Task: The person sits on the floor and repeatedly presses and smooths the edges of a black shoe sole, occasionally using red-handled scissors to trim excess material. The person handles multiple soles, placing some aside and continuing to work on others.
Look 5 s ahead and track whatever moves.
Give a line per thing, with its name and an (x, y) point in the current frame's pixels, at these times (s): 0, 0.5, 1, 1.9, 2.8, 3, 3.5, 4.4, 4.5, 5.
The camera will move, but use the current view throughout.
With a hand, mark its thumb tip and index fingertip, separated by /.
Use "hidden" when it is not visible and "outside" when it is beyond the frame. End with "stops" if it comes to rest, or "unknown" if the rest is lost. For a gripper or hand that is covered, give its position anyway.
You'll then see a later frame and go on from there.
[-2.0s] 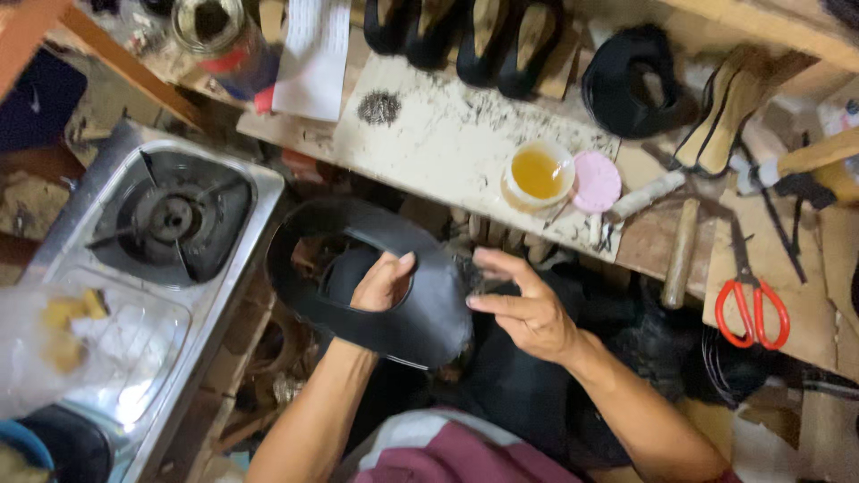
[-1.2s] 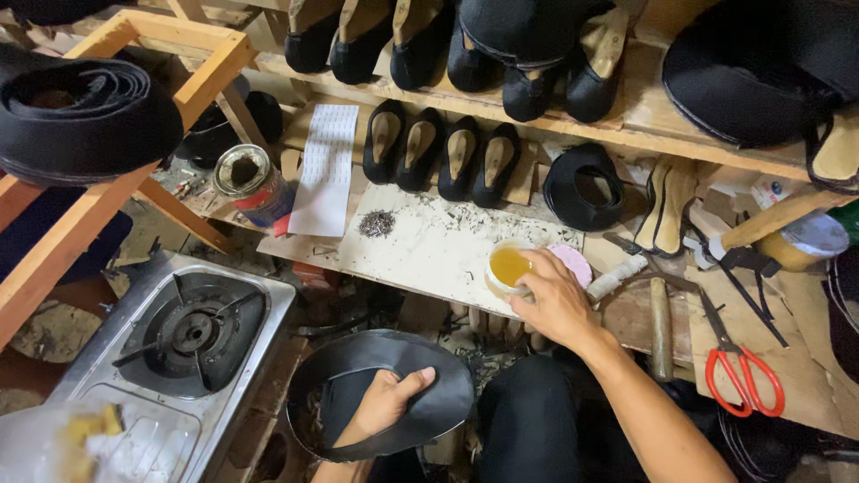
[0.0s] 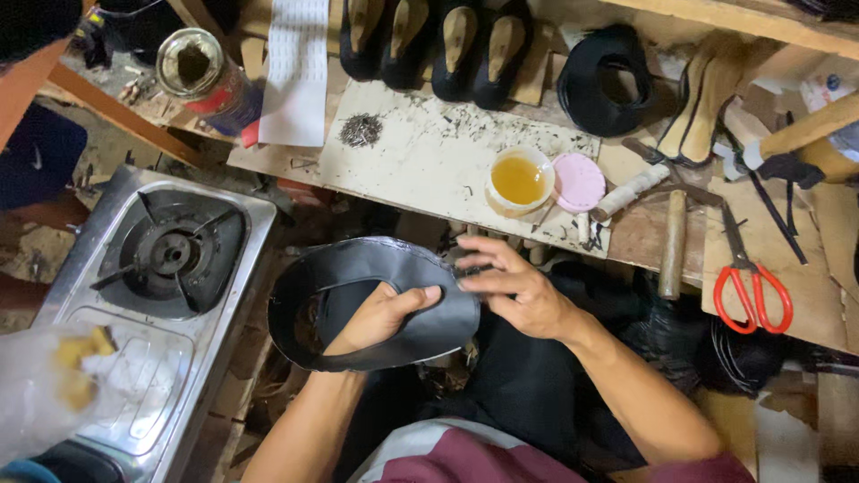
black shoe upper: (374, 303) (364, 310) (370, 334) (404, 324) (405, 307) (406, 314) (424, 319) (398, 298) (399, 299) (402, 289)
left hand: (433, 292)/(448, 291) (420, 281)/(435, 282) (378, 266)/(382, 246) (413, 285)/(417, 266) (418, 285)/(424, 293) (414, 288)/(420, 306) (437, 298)/(452, 303) (423, 286)/(431, 297) (423, 281)/(428, 296) (428, 280)/(439, 283)
right hand: (485, 301)/(462, 290) (487, 299)/(469, 291) (490, 283)/(472, 268) (459, 282)/(432, 259) (471, 249)/(472, 213) (506, 208)/(518, 188) (474, 287)/(447, 269) (499, 232)/(502, 198) (514, 217)/(520, 190) (474, 306)/(443, 281)

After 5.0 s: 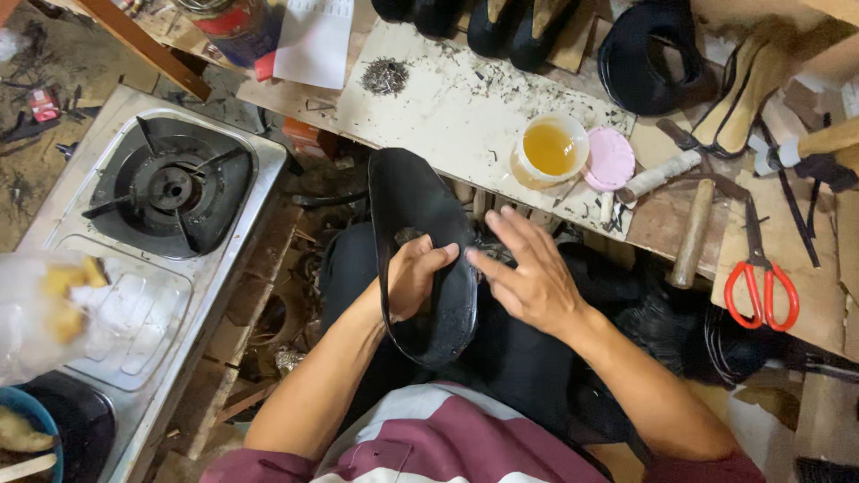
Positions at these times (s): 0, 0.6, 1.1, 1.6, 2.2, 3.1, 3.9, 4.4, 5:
black shoe upper: (423, 258) (406, 248) (372, 263) (530, 342) outside outside outside outside hidden
left hand: (451, 251)/(461, 255) (449, 246)/(463, 252) (427, 248)/(420, 285) (505, 370)/(513, 360) (406, 266)/(403, 255) (404, 300)/(406, 290) (402, 301)/(407, 287) (402, 303)/(406, 289) (413, 311)/(413, 298)
right hand: (495, 282)/(470, 254) (503, 309)/(483, 295) (468, 368)/(491, 325) (569, 449)/(633, 415) outside outside outside outside (563, 475)/(591, 459)

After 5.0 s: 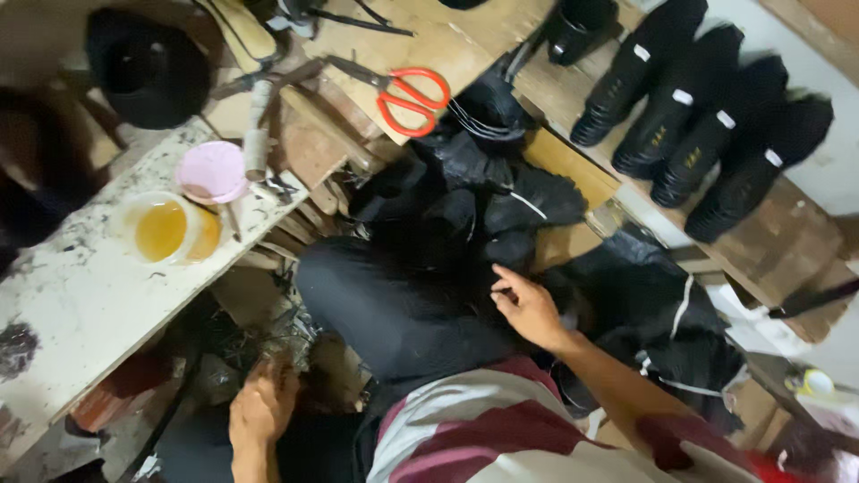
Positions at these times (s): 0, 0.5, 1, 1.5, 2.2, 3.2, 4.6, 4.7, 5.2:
left hand: (292, 367)/(287, 358) (280, 273)/(301, 268) (289, 268)/(307, 259) (273, 287)/(277, 275) (97, 246)/(109, 230) outside outside outside outside/(14, 347)
right hand: (496, 297)/(495, 267) (352, 349)/(336, 321) (329, 325)/(316, 306) (326, 308)/(313, 290) (298, 235)/(282, 217) (300, 222)/(282, 208) (287, 232)/(270, 221) (281, 234)/(263, 222) (287, 234)/(271, 219)

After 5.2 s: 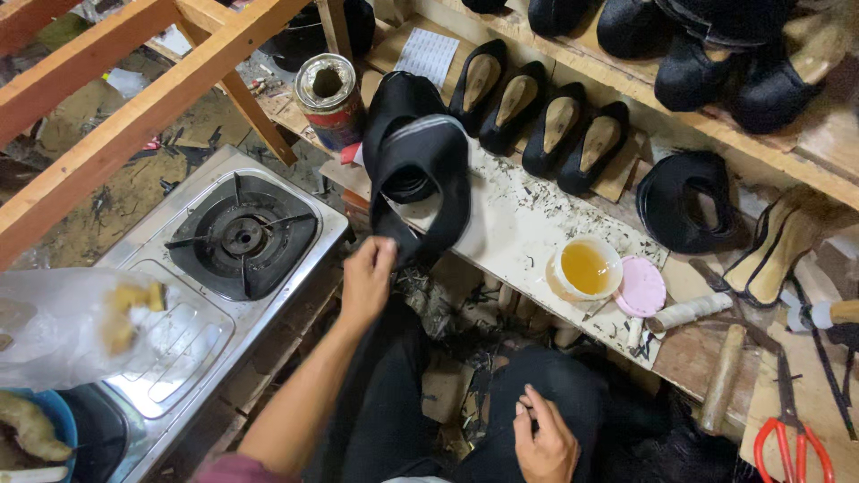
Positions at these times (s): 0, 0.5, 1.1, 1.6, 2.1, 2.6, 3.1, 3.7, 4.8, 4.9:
black shoe upper: (421, 190) (486, 371) (395, 370) (428, 396) (409, 395) (408, 400) (391, 399) (392, 373) (422, 367) (421, 365)
left hand: (391, 242)/(393, 250) (415, 378)/(421, 363) (460, 381)/(466, 373) (482, 397)/(480, 388) (479, 400)/(445, 396) (463, 403)/(469, 379) (451, 397)/(458, 369) (428, 372)/(438, 340) (450, 386)/(469, 351) (451, 385)/(469, 350)
right hand: (521, 407)/(530, 387) (536, 370)/(590, 332) (544, 398)/(580, 358) (518, 410)/(539, 372) (529, 406)/(552, 365) (499, 410)/(510, 368) (492, 410)/(502, 360) (531, 321)/(560, 288) (512, 424)/(477, 394) (514, 412)/(480, 381)

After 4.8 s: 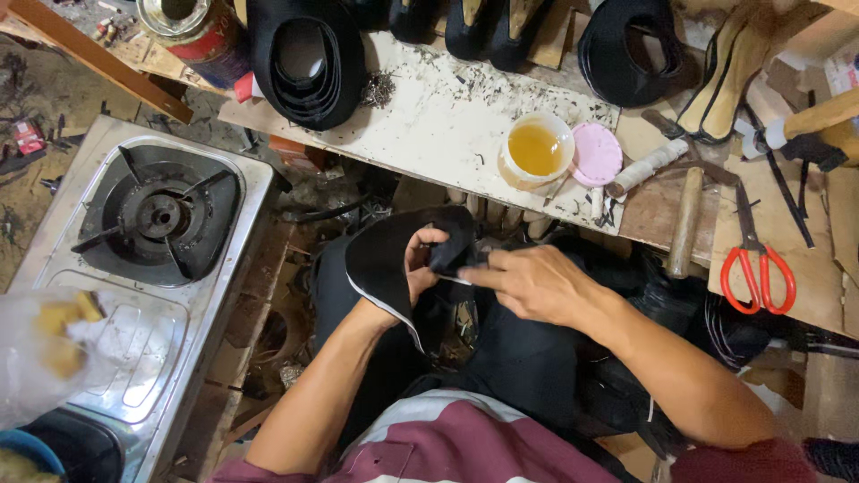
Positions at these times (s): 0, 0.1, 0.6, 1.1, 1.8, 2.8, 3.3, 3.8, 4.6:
black shoe upper: (405, 268) (403, 267) (395, 254) (365, 273) (377, 273) (435, 285) (408, 269) (391, 321) (445, 363)
left hand: (437, 279)/(447, 241) (438, 278)/(446, 241) (416, 284)/(435, 245) (406, 265)/(414, 218) (417, 254)/(426, 208) (428, 255)/(435, 208) (416, 247)/(414, 200) (406, 233)/(403, 194) (439, 277)/(442, 266)
right hand: (502, 293)/(463, 276) (501, 282)/(462, 263) (490, 270)/(454, 257) (518, 193)/(531, 147) (500, 270)/(469, 243) (476, 295)/(474, 285) (477, 279)/(451, 255) (481, 262)/(475, 221) (458, 281)/(466, 237)

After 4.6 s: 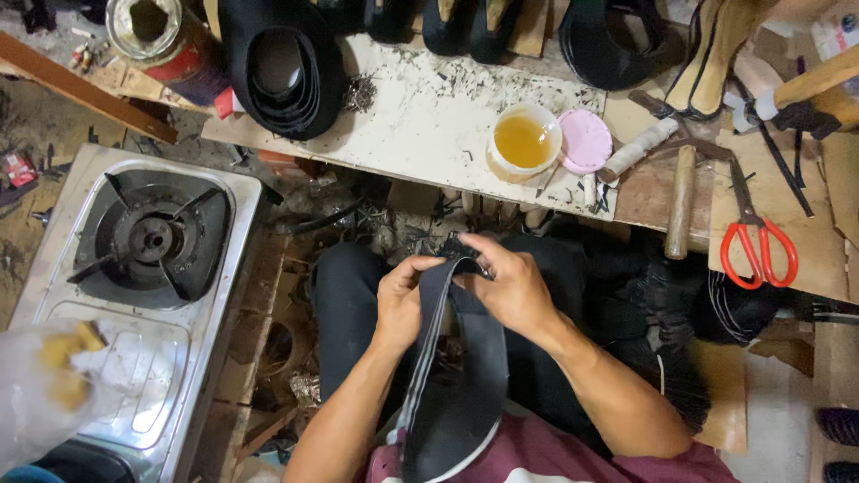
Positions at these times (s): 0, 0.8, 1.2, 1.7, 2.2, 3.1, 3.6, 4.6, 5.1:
black shoe upper: (454, 362) (406, 291) (419, 276) (412, 284) (435, 292) (412, 280) (418, 283) (431, 302) (393, 272)
left hand: (441, 277)/(443, 266) (412, 253)/(418, 243) (428, 242)/(437, 213) (440, 242)/(453, 226) (438, 245)/(445, 250) (417, 226)/(422, 213) (395, 239)/(405, 228) (421, 219)/(429, 214) (365, 194)/(371, 198)
right hand: (460, 280)/(464, 235) (512, 169)/(528, 142) (479, 267)/(460, 242) (499, 271)/(471, 260) (529, 179)/(533, 153) (504, 253)/(475, 237) (521, 159)/(536, 129) (490, 267)/(462, 261) (517, 168)/(531, 129)

